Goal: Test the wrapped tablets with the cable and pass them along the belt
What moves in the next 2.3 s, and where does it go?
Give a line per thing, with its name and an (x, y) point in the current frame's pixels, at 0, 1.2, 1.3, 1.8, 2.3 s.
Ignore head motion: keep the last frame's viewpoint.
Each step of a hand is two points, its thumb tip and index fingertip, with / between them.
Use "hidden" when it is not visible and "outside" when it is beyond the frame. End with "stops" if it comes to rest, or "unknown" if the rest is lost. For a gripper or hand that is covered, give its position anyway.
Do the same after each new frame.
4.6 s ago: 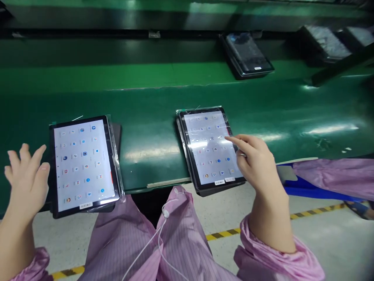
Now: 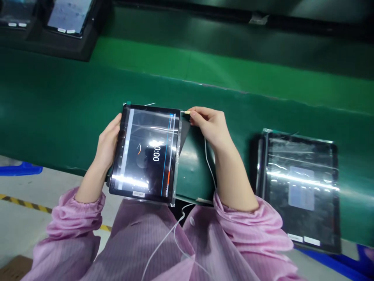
wrapped tablet on a black foam pad: (147, 153) (163, 152) (171, 152) (172, 150) (174, 149)
white earphone cable with yellow plug: (209, 165) (205, 162) (205, 162) (205, 162) (214, 174)
left hand: (121, 125)/(123, 115) (132, 152)/(134, 138) (140, 150)/(143, 138) (141, 150)/(145, 138) (146, 144)/(144, 130)
right hand: (189, 113)/(185, 116) (335, 221)/(326, 209) (327, 218)/(321, 206) (335, 226)/(325, 209) (241, 244)/(220, 230)

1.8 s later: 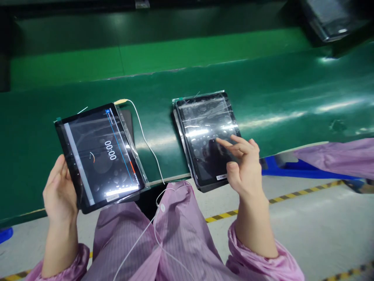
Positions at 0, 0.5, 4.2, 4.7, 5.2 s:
wrapped tablet on a black foam pad: (100, 157) (105, 154) (109, 161) (115, 159) (120, 158)
white earphone cable with yellow plug: (151, 151) (160, 158) hidden (166, 146) (168, 150)
left hand: (66, 171)/(64, 159) (69, 163)/(67, 151) (81, 165)/(70, 153) (117, 222)/(66, 192) (115, 200)/(72, 193)
right hand: (226, 161)/(224, 150) (174, 210)/(152, 208) unknown

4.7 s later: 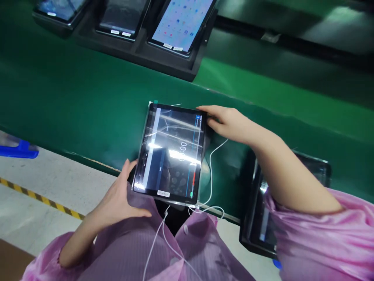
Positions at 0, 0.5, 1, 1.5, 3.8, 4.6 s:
wrapped tablet on a black foam pad: (171, 153) (177, 153) (179, 154) (180, 154) outside outside
white earphone cable with yellow plug: (211, 168) (214, 172) (213, 175) (215, 173) (304, 212) (286, 221)
black two-slot foam tray: (143, 37) (143, 37) (143, 37) (143, 37) (143, 37) (259, 6)
wrapped tablet with two white labels: (122, 16) (122, 16) (122, 16) (122, 16) (122, 16) outside
wrapped tablet with two white labels: (181, 23) (181, 23) (181, 23) (181, 23) (181, 23) outside
left hand: (148, 209)/(127, 157) (155, 189)/(133, 162) (158, 202)/(146, 149) (154, 196)/(146, 149) (350, 109)/(329, 74) (194, 57)/(190, 59)
right hand: (208, 116)/(195, 107) (216, 119)/(207, 114) (221, 124)/(217, 125) (223, 125)/(219, 128) outside/(339, 185) (360, 174)/(328, 162)

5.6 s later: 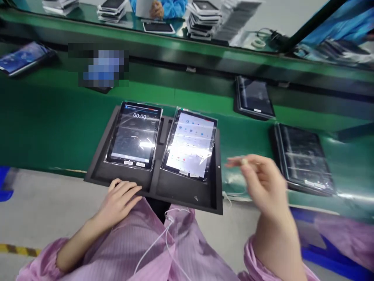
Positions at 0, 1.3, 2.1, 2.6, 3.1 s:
white earphone cable with yellow plug: (228, 197) (228, 197) (186, 159) (188, 154) (185, 148)
wrapped tablet with two white labels: (136, 135) (135, 134) (138, 145) (139, 146) (141, 148)
left hand: (137, 194)/(140, 188) (104, 156)/(98, 146) (120, 118)/(120, 112) (120, 119)/(120, 113) (121, 119)/(122, 115)

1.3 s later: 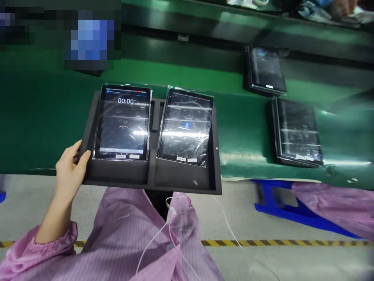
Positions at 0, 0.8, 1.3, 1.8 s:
white earphone cable with yellow plug: (228, 222) (184, 148) (187, 145) (184, 139)
black two-slot foam tray: (153, 144) (156, 153) stops
wrapped tablet with two white labels: (124, 123) (129, 135) (130, 136) (133, 138)
left hand: (90, 152)/(82, 141) (103, 106)/(103, 99) (103, 107)/(103, 100) (105, 107)/(106, 102)

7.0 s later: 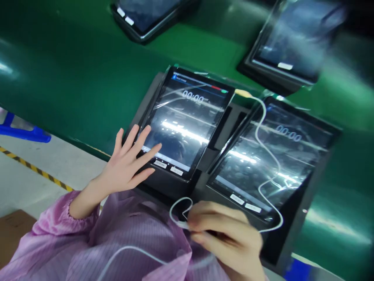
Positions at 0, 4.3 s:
white earphone cable with yellow plug: (275, 165) (276, 194)
wrapped tablet with two white labels: (186, 123) (175, 126)
left hand: (150, 166)/(163, 145) (130, 141)/(124, 125)
right hand: (196, 242)/(182, 231) outside

